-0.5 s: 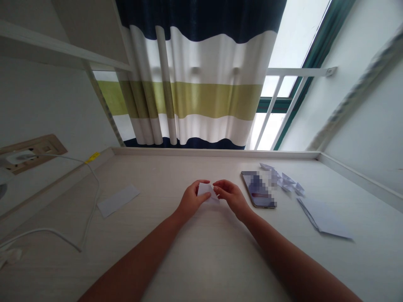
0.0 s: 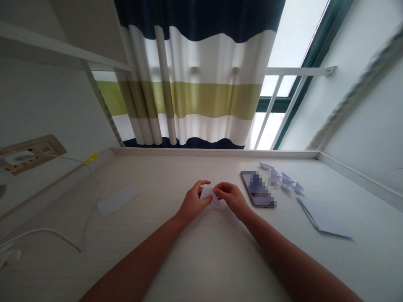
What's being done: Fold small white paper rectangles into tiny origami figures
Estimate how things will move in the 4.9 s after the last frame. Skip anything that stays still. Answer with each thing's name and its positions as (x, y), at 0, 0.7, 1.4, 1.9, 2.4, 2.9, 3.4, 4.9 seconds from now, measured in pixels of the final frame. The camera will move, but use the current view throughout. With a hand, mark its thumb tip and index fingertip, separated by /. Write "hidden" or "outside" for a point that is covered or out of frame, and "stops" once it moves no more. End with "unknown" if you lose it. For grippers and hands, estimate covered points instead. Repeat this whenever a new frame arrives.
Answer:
small white folded paper: (208, 193) (208, 193) (205, 191) (207, 192) (211, 195) (212, 195) (214, 198) (213, 204)
left hand: (212, 198)/(211, 184) (212, 198)/(209, 183) (207, 192)/(204, 181) (211, 195)/(207, 184) (211, 191)/(210, 190) (209, 188)/(211, 187) (214, 193)/(213, 191) (214, 199)/(213, 200)

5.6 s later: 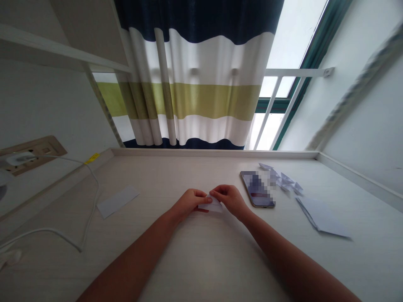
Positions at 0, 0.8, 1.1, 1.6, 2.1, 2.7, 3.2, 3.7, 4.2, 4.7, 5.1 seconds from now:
small white folded paper: (213, 205) (213, 204) (213, 205) (213, 205) (214, 204) (214, 200) (208, 195) (207, 199) (209, 197) (210, 194) (210, 193)
left hand: (214, 200)/(212, 201) (213, 200)/(213, 201) (214, 199)/(212, 201) (215, 198)/(214, 203) (215, 196)/(215, 202) (213, 192)/(215, 199) (209, 191)/(209, 193) (211, 193)/(208, 197) (214, 198)/(211, 201) (212, 192)/(211, 198) (212, 195)/(210, 198)
right hand: (210, 192)/(211, 197) (210, 194)/(211, 197) (209, 194)/(210, 197) (210, 193)/(211, 198) (212, 192)/(213, 196) (212, 191)/(214, 194) (209, 202)/(209, 191) (211, 194)/(209, 196) (213, 193)/(212, 194) (212, 190)/(212, 188) (211, 190)/(212, 189)

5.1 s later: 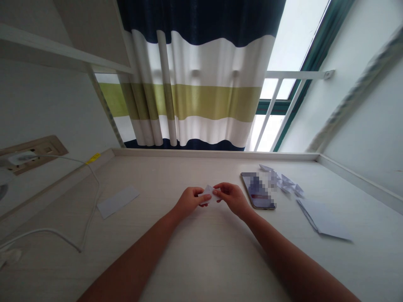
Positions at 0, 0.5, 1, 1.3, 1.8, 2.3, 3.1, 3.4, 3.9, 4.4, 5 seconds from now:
small white folded paper: (210, 194) (209, 191) (210, 189) (211, 188) (211, 188) (211, 187) (210, 187) (210, 188) (212, 183) (210, 188) (209, 194)
left hand: (212, 196)/(210, 199) (208, 190)/(210, 195) (205, 186)/(208, 189) (209, 192)/(211, 189) (208, 191)/(209, 186) (206, 192)/(208, 185) (207, 190)/(208, 185) (206, 189)/(208, 185) (207, 185)/(210, 182) (209, 190)/(209, 188) (209, 194)/(208, 195)
right hand: (212, 192)/(212, 190) (215, 188)/(216, 188) (218, 187)/(216, 189) (219, 188)/(214, 189) (214, 192)/(212, 186) (215, 189)/(212, 184) (215, 190)/(212, 184) (215, 190)/(212, 185) (219, 185)/(215, 182) (215, 187)/(212, 187) (213, 195)/(212, 193)

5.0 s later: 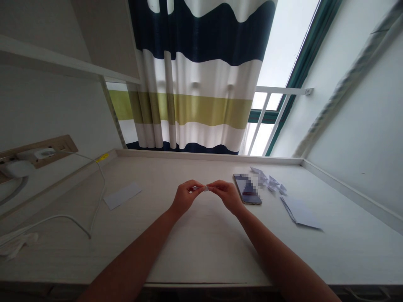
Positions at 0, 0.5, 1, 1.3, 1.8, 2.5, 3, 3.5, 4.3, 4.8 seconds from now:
small white folded paper: (205, 188) (207, 189) (207, 188) (207, 188) (207, 188) (210, 187) (208, 189) (207, 190) (213, 191) (212, 191)
left hand: (205, 188)/(204, 189) (205, 190)/(206, 189) (203, 189)/(205, 185) (202, 188)/(204, 188) (200, 186)/(206, 186) (210, 193)/(210, 188) (210, 195)/(207, 189) (209, 194)/(206, 185) (213, 200)/(213, 191) (213, 198)/(212, 189)
right hand: (208, 189)/(207, 187) (212, 188)/(206, 186) (213, 186)/(208, 184) (214, 185)/(209, 184) (214, 185)/(210, 185) (210, 190)/(216, 186) (208, 191)/(209, 187) (208, 190)/(209, 184) (212, 195)/(211, 190) (212, 193)/(211, 191)

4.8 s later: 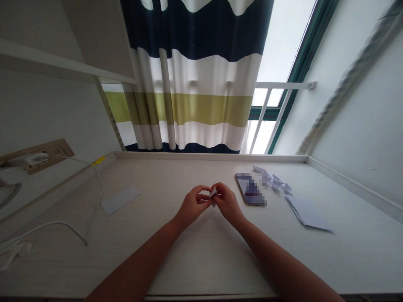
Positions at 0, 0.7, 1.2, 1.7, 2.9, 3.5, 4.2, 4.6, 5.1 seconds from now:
left hand: (214, 201)/(213, 191) (205, 191)/(207, 188) (202, 190)/(207, 188) (207, 192)/(204, 184) (210, 195)/(206, 198) (206, 190)/(205, 193) (207, 191)/(206, 190) (209, 193)/(207, 193) (209, 194)/(207, 194)
right hand: (213, 196)/(212, 193) (209, 194)/(204, 187) (211, 192)/(205, 186) (210, 192)/(207, 185) (209, 192)/(209, 194) (208, 193)/(208, 193) (212, 189)/(211, 190) (212, 189)/(210, 185) (209, 194)/(211, 193)

